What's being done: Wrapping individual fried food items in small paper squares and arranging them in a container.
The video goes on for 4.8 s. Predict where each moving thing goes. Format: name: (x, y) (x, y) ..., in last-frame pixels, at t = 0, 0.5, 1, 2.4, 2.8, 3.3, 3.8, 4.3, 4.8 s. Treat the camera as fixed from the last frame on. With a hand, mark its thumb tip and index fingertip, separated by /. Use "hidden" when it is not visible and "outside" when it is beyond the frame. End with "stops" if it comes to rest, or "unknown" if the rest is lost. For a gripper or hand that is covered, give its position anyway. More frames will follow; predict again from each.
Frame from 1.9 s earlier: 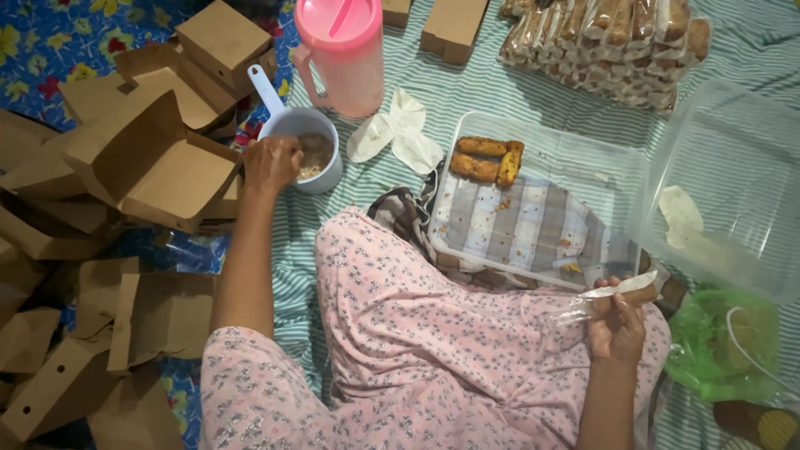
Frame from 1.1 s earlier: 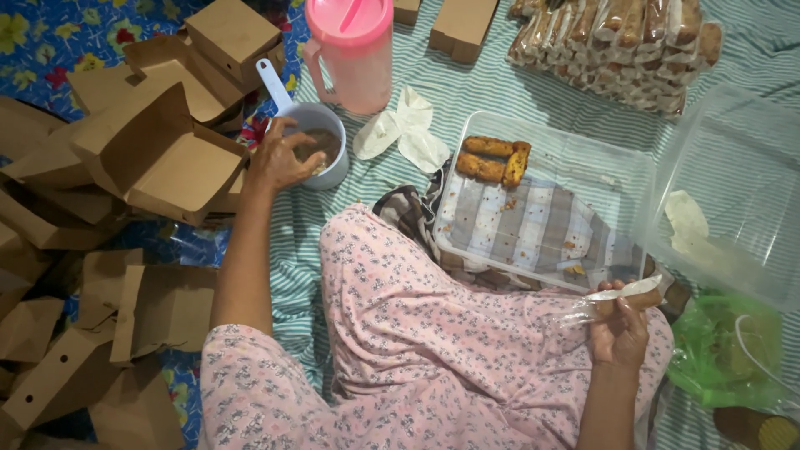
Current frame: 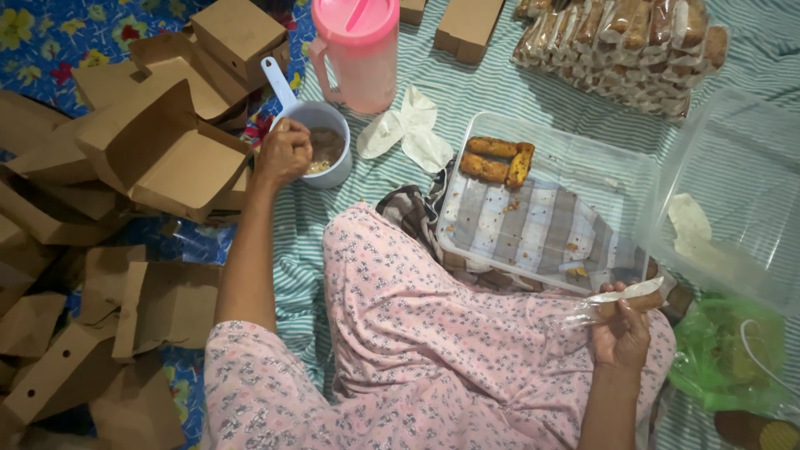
fried snack roll in white paper and clear plastic wrapper: (628, 299) (627, 298) (628, 298) (630, 295) (634, 301) (624, 260) (636, 258) (647, 263) (647, 270)
left hand: (301, 150)/(310, 152) (317, 161)/(319, 131) (290, 150)/(294, 145) (352, 182)/(351, 163) (539, 215)/(548, 205) (570, 270)/(569, 267) (557, 258)/(564, 257) (563, 278)/(568, 272) (571, 281)/(574, 270)
right hand: (621, 307)/(636, 284) (622, 306)/(635, 283) (622, 307)/(637, 284) (626, 301)/(634, 284) (624, 307)/(636, 292) (613, 265)/(626, 252) (627, 262)/(638, 249) (635, 267)/(656, 251) (633, 272)/(660, 257)

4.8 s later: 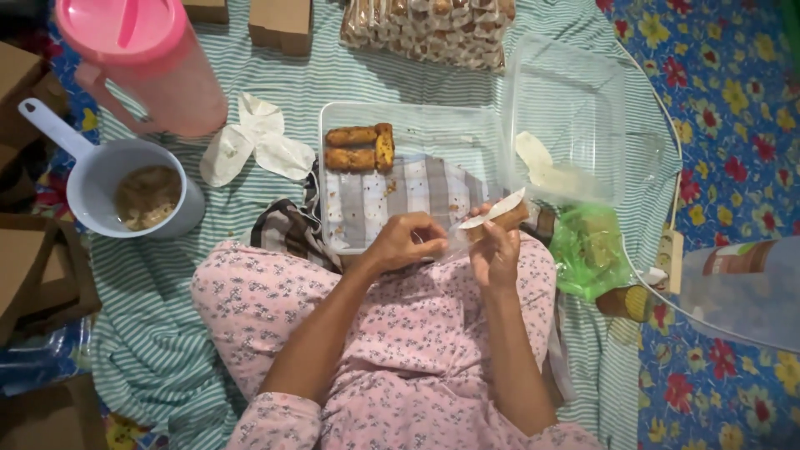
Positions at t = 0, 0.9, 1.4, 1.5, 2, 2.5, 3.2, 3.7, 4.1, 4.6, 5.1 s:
left hand: (445, 247)/(444, 237) (455, 243)/(454, 229) (452, 240)/(454, 234) (451, 237)/(456, 226) (447, 237)/(459, 232) (461, 255)/(467, 235) (454, 249)/(457, 245) (453, 242)/(454, 238) (447, 239)/(444, 245) (466, 258)/(465, 240) (463, 246)/(458, 241)
right hand: (487, 222)/(502, 202) (480, 229)/(497, 208) (468, 227)/(490, 205) (472, 225)/(491, 204) (469, 228)/(494, 209) (463, 231)/(496, 211) (466, 230)/(508, 210) (461, 232)/(496, 209) (469, 230)/(510, 210) (466, 229)/(499, 212) (491, 234)/(502, 207)

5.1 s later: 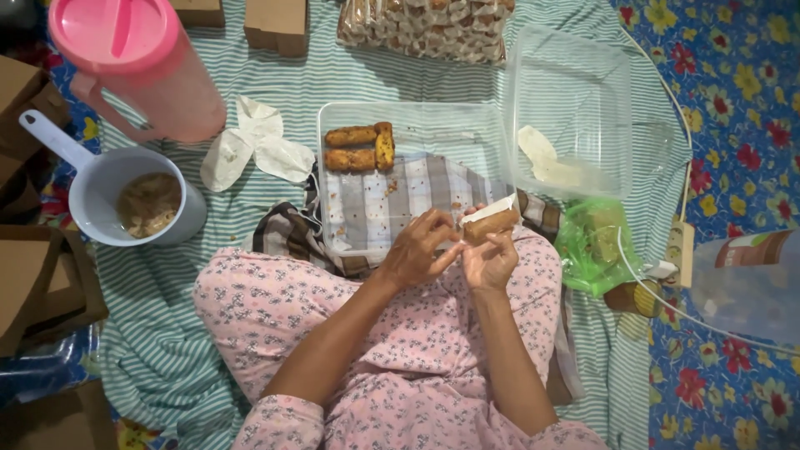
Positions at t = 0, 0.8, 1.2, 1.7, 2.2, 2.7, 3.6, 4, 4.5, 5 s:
left hand: (460, 244)/(455, 239) (452, 235)/(445, 236) (439, 224)/(432, 232) (447, 236)/(444, 239) (441, 230)/(436, 223) (450, 235)/(461, 225) (448, 236)/(461, 220) (451, 243)/(465, 233) (453, 242)/(468, 231) (459, 244)/(466, 231)
right hand: (489, 231)/(499, 203) (460, 233)/(500, 201) (473, 233)/(515, 203) (469, 238)/(513, 206) (467, 240)/(505, 206) (463, 238)/(502, 202) (464, 236)/(509, 202) (467, 237)/(512, 203) (467, 237)/(514, 202) (460, 238)/(504, 207)

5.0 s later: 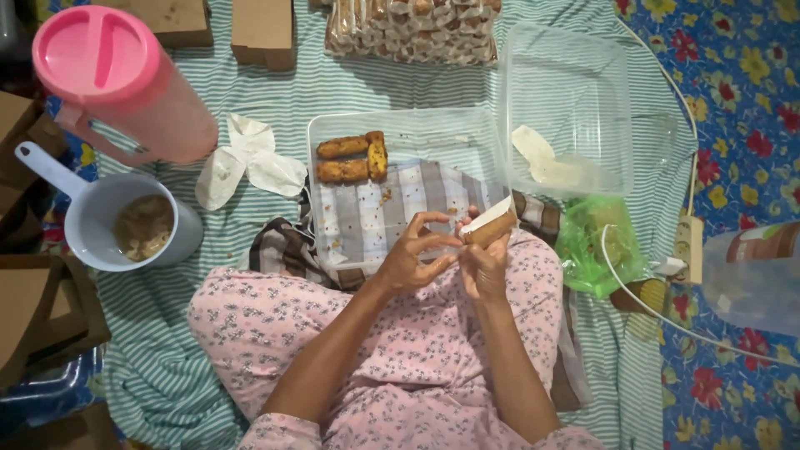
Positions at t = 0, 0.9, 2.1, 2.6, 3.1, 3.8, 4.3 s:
left hand: (455, 256)/(460, 242) (449, 262)/(441, 256) stops
right hand: (457, 248)/(500, 214) (456, 255)/(496, 214) (460, 255)/(493, 215) (464, 255)/(498, 212) (456, 258)/(498, 215) (459, 256)/(499, 214) (503, 226)/(470, 225)

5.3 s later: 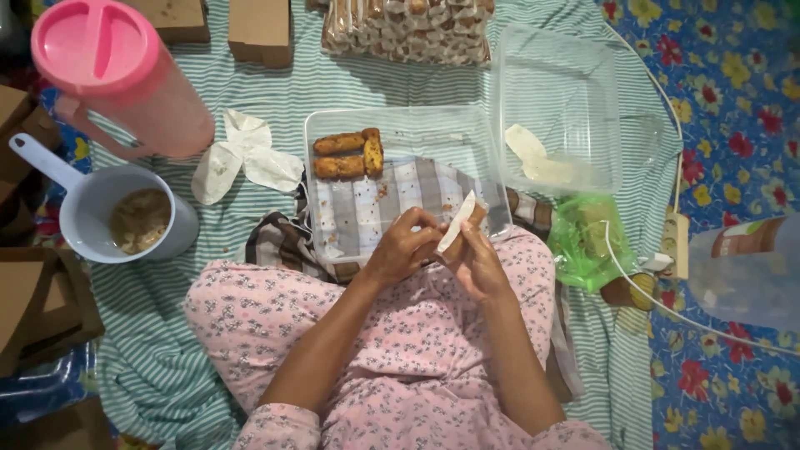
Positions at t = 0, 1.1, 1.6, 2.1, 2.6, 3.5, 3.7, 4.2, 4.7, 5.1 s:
fried snack roll in white paper and clear plastic wrapper: (461, 226) (451, 232) (445, 227) (444, 227) (442, 245) (446, 267) (446, 270) (441, 278) (441, 275) (433, 249)
left hand: (441, 240)/(438, 241) (435, 246)/(445, 241) (438, 245)/(442, 233) (434, 242)/(437, 227) (436, 242)/(430, 227) (430, 246)/(435, 232) (434, 251)/(437, 235) (434, 256)/(438, 249) (437, 251)/(441, 244) (425, 220)/(427, 217)
right hand: (468, 222)/(455, 223) (453, 234)/(448, 218) (444, 239)/(443, 220) (439, 251)/(431, 239) (449, 269)/(444, 244) (461, 282)/(447, 271) (462, 286)/(449, 276) (454, 294)/(440, 285) (455, 288)/(431, 277) (452, 262)/(433, 242)

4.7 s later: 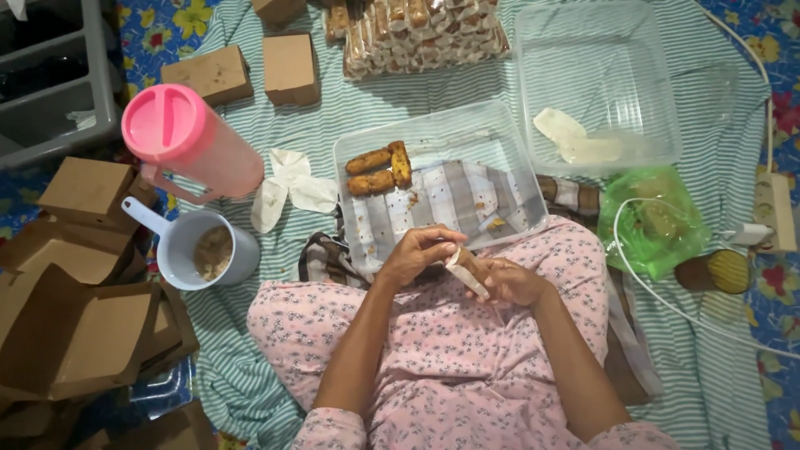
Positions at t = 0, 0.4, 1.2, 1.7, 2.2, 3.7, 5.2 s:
fried snack roll in white paper and clear plastic wrapper: (469, 270) (456, 245) (435, 204) (421, 208) (433, 216) (443, 215) (448, 216)
left hand: (455, 247)/(461, 239) (440, 218)/(443, 215) (423, 192)/(415, 183) (405, 186)/(405, 189) (426, 192)/(418, 196) (400, 186)/(424, 192) (411, 192)/(425, 195)
right hand: (489, 282)/(465, 273) (480, 256)/(461, 238) (444, 225)/(435, 193) (436, 235)/(425, 207) (441, 240)/(432, 209) (451, 234)/(450, 210) (465, 228)/(461, 208)

